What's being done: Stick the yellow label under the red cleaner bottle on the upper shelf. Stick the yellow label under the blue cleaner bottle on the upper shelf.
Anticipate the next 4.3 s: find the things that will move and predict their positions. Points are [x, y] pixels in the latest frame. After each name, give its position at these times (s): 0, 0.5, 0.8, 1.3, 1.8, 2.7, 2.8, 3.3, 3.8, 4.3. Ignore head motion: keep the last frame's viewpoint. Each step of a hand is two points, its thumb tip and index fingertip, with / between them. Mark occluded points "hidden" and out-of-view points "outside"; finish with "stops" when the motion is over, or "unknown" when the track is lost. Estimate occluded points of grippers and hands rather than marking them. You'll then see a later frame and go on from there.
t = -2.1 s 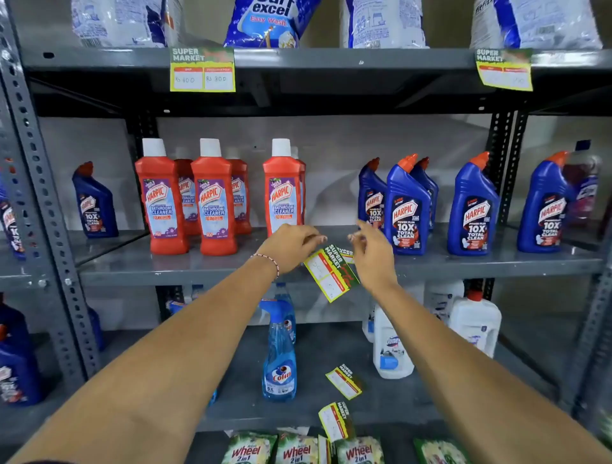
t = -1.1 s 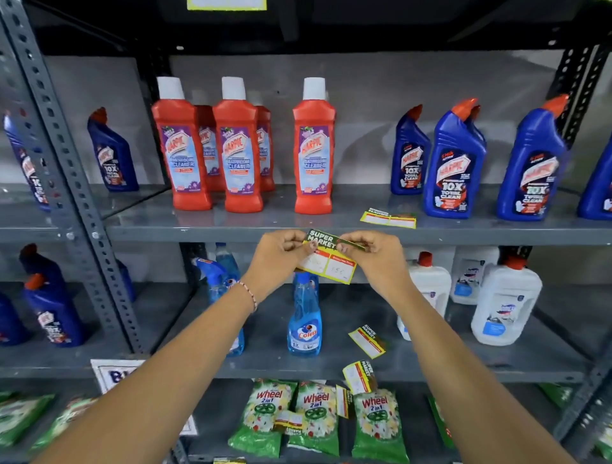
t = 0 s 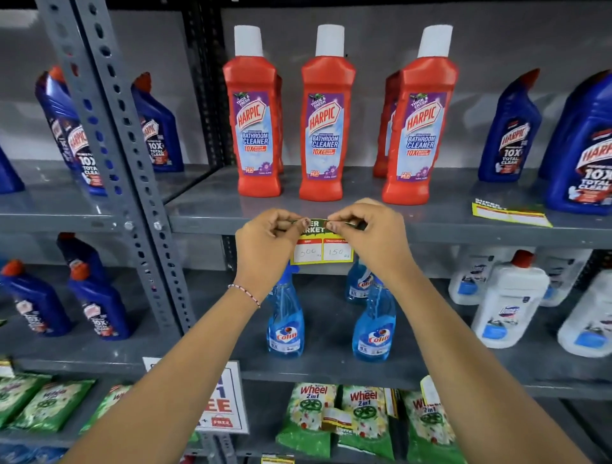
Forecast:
yellow supermarket price label: [512, 213] [512, 213] [512, 213] [504, 214] [539, 206] outside outside outside outside outside
left hand: [305, 220]/[302, 222] [296, 219]/[278, 217] [326, 204]/[330, 201] [478, 198]/[472, 200] [518, 184]/[514, 182] outside outside outside outside [488, 336]/[493, 335]
right hand: [331, 223]/[331, 217] [345, 223]/[347, 215] [420, 215]/[414, 206] [535, 204]/[532, 213] [584, 192]/[586, 186] outside outside outside outside [554, 331]/[559, 329]

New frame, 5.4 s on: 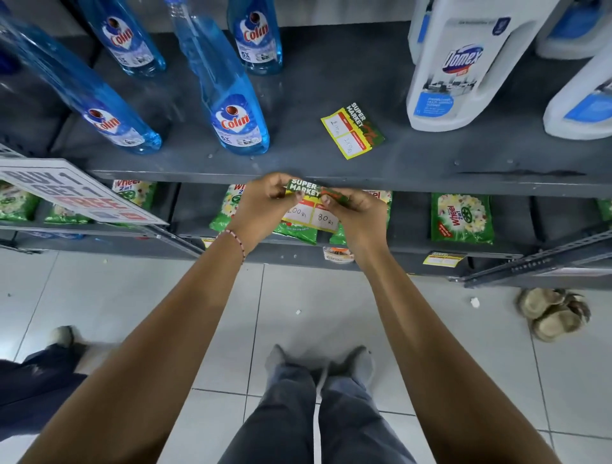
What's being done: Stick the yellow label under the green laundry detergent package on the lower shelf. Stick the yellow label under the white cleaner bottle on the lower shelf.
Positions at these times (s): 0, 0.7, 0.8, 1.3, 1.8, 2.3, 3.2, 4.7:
yellow supermarket price label: [312, 206] [194, 191] [191, 190] [190, 186] [190, 185] [197, 186] stops
yellow supermarket price label: [351, 131] [351, 131] [351, 131] [351, 131] [351, 131] [351, 131] [363, 129] [483, 200]
left hand: [301, 196]/[299, 188] [167, 182]/[167, 185] [166, 181]/[164, 184] [167, 178]/[168, 184] [171, 174]/[170, 183] [175, 166]/[160, 173] [353, 114]/[351, 115] [480, 185]/[470, 197]
right hand: [327, 202]/[327, 192] [207, 180]/[209, 180] [205, 179]/[207, 181] [208, 177]/[214, 184] [206, 176]/[214, 185] [250, 171]/[254, 180] [364, 135]/[377, 127] [509, 194]/[513, 187]

